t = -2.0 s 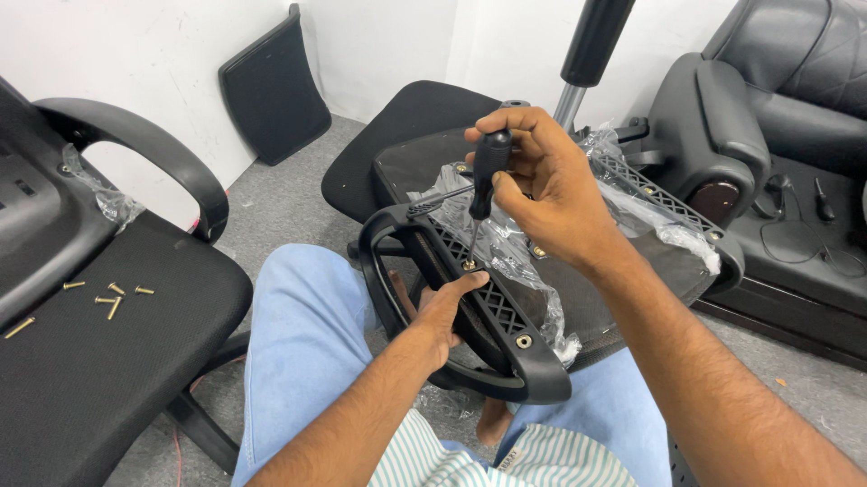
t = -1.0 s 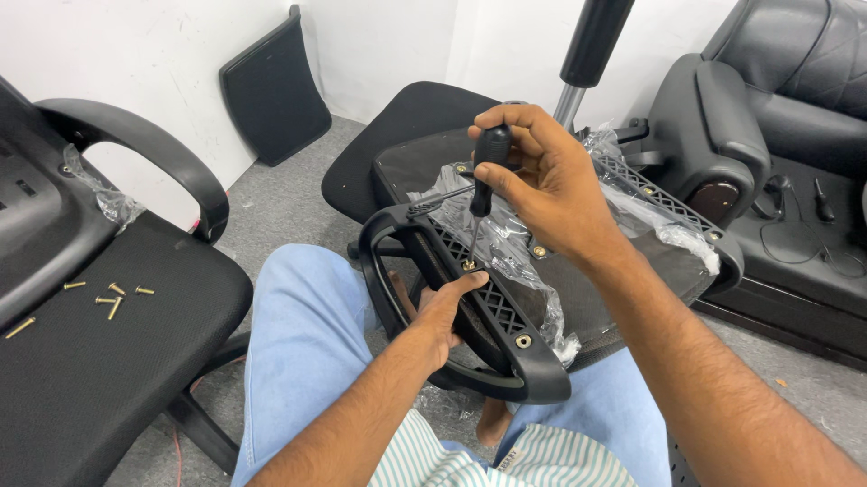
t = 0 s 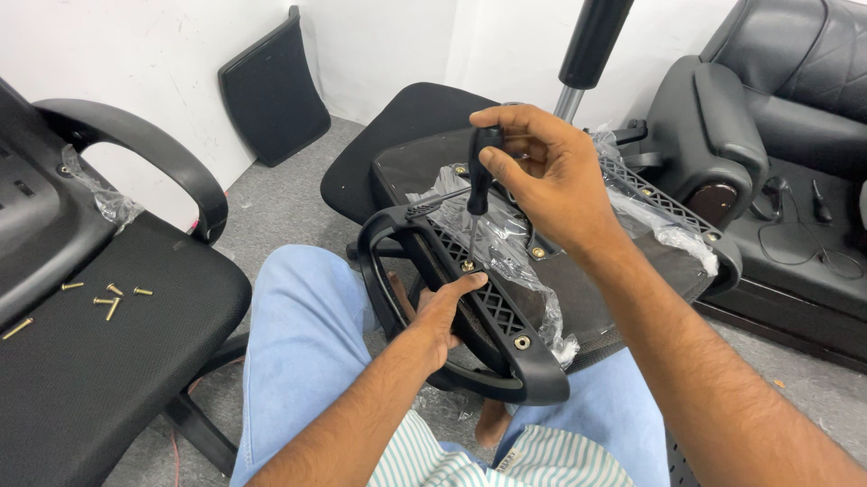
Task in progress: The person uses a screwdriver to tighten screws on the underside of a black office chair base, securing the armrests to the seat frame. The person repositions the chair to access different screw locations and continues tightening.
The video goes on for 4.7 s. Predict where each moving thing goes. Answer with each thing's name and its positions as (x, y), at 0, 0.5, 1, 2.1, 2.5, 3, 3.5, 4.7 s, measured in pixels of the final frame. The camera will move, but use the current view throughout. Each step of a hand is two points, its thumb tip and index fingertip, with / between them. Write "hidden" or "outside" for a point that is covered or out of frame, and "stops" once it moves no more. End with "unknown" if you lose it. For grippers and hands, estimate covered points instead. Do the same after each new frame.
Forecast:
right hand: (484, 160)/(476, 124) (481, 156)/(481, 124) (475, 164)/(484, 121) (498, 152)/(491, 113) (494, 157)/(484, 119) stops

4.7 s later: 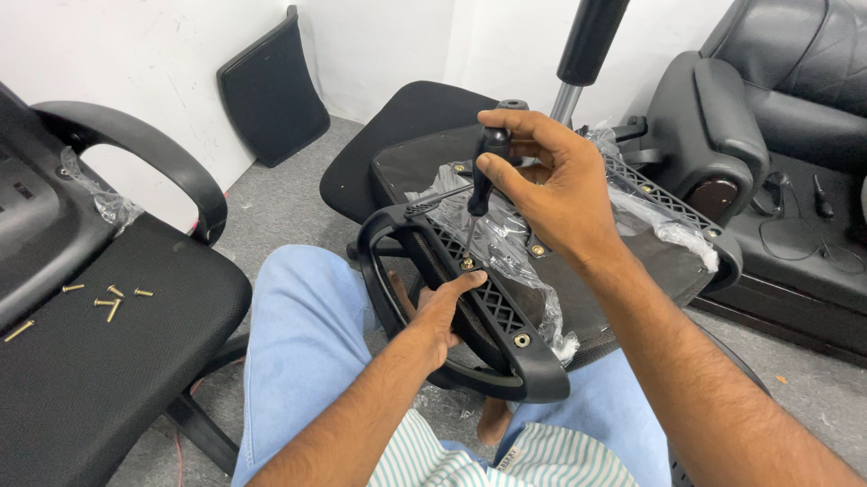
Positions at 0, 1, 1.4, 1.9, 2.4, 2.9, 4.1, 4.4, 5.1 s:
right hand: (483, 165)/(483, 123) (479, 149)/(493, 111) (494, 151)/(487, 102) (490, 161)/(487, 106) (499, 154)/(493, 105) (496, 158)/(491, 109) (465, 163)/(468, 120) (476, 163)/(466, 118) (472, 154)/(486, 130)

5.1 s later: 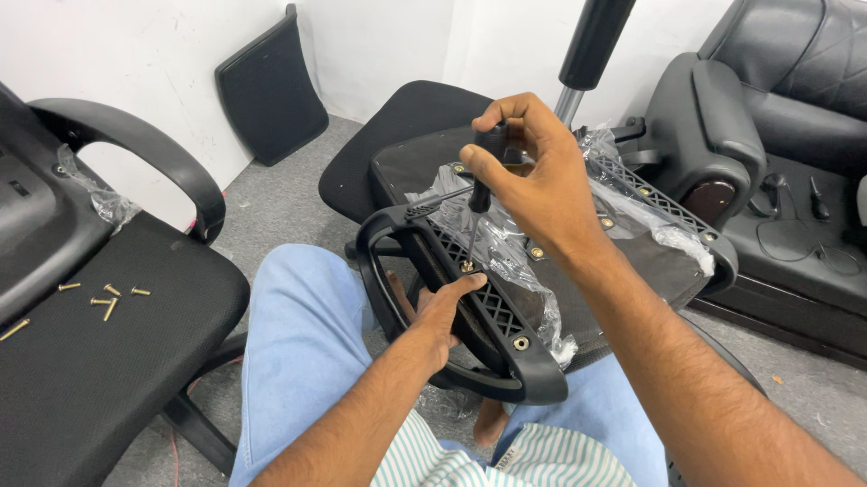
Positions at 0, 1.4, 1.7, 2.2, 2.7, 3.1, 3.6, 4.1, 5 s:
black-handled screwdriver: (481, 191) (477, 193) (479, 192) (478, 193) (493, 183) (513, 196) (480, 251) stops
black office chair with plastic wrap: (540, 260) (539, 260) (540, 259) (539, 261) (541, 258) (543, 258) (554, 243) stops
left hand: (481, 280)/(449, 287) (481, 280)/(453, 285) (482, 279)/(451, 287) (481, 280)/(450, 285) (479, 279)/(451, 283) (481, 279)/(457, 283) (479, 276)/(468, 281) stops
right hand: (470, 156)/(484, 132) (469, 162)/(472, 118) (472, 167)/(474, 123) (465, 166)/(475, 129) (504, 147)/(497, 94) (479, 195)/(489, 198) (471, 265)/(484, 258) (464, 265)/(483, 256) (462, 269)/(488, 258)

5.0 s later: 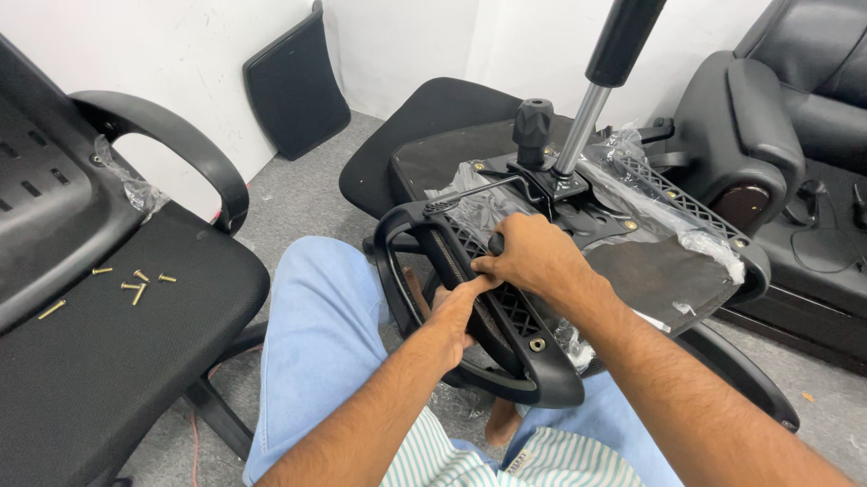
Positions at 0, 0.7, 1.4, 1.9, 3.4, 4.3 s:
black-handled screwdriver: (499, 245) (495, 247) (493, 249) (490, 249) (568, 295) (506, 264)
long brass screw: hidden hidden hidden hidden (490, 257) (175, 271)
left hand: (496, 275)/(492, 284) (497, 274)/(486, 287) (498, 276)/(491, 285) (496, 276)/(490, 283) (494, 261)/(483, 260) (178, 280)/(172, 278)
right hand: (482, 268)/(508, 258) (490, 267)/(495, 258) (490, 269)/(482, 260) (490, 269)/(483, 263) (496, 255)/(493, 255) (477, 295)/(492, 241)

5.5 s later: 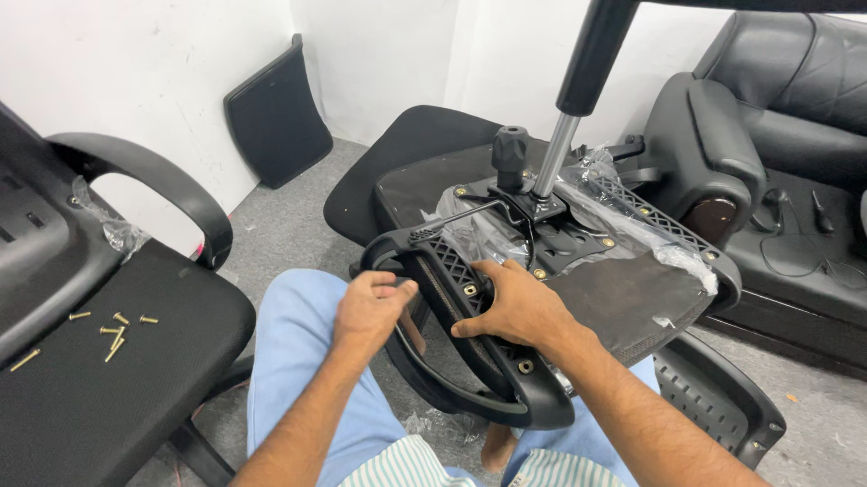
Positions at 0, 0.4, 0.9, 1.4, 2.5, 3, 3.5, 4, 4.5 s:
black-handled screwdriver: hidden hidden (569, 349) (573, 345) (593, 364) (556, 316) (674, 325) (679, 407) (677, 402)
left hand: (413, 284)/(392, 280) (439, 258)/(443, 280) (453, 247)/(459, 269) (450, 258)/(447, 275) (376, 250)/(376, 255) (422, 233)/(371, 244) (419, 233)/(404, 253) (418, 235)/(391, 247) (417, 236)/(381, 243)
right hand: (460, 339)/(480, 268) (461, 340)/(479, 269) (460, 375)/(478, 275) (472, 368)/(466, 283) (472, 366)/(485, 286) (522, 322)/(542, 325) (624, 319)/(718, 322) (655, 321)/(664, 342) (670, 317)/(671, 334)

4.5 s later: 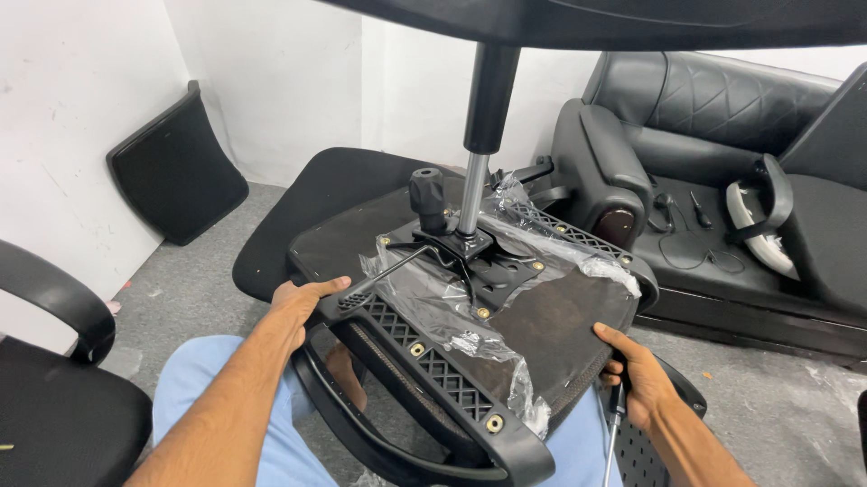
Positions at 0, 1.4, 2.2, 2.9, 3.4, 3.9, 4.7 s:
black-handled screwdriver: (616, 409) (409, 303) (427, 233) (369, 221) (366, 234) stops
left hand: (347, 282)/(312, 292) (357, 287)/(389, 306) (366, 295)/(389, 303) stops
right hand: (598, 328)/(602, 343) (387, 313)/(360, 278) (411, 221)/(403, 183) (384, 212)/(367, 161) (378, 226)/(360, 197) (358, 221)/(355, 173) (359, 222)/(346, 180)

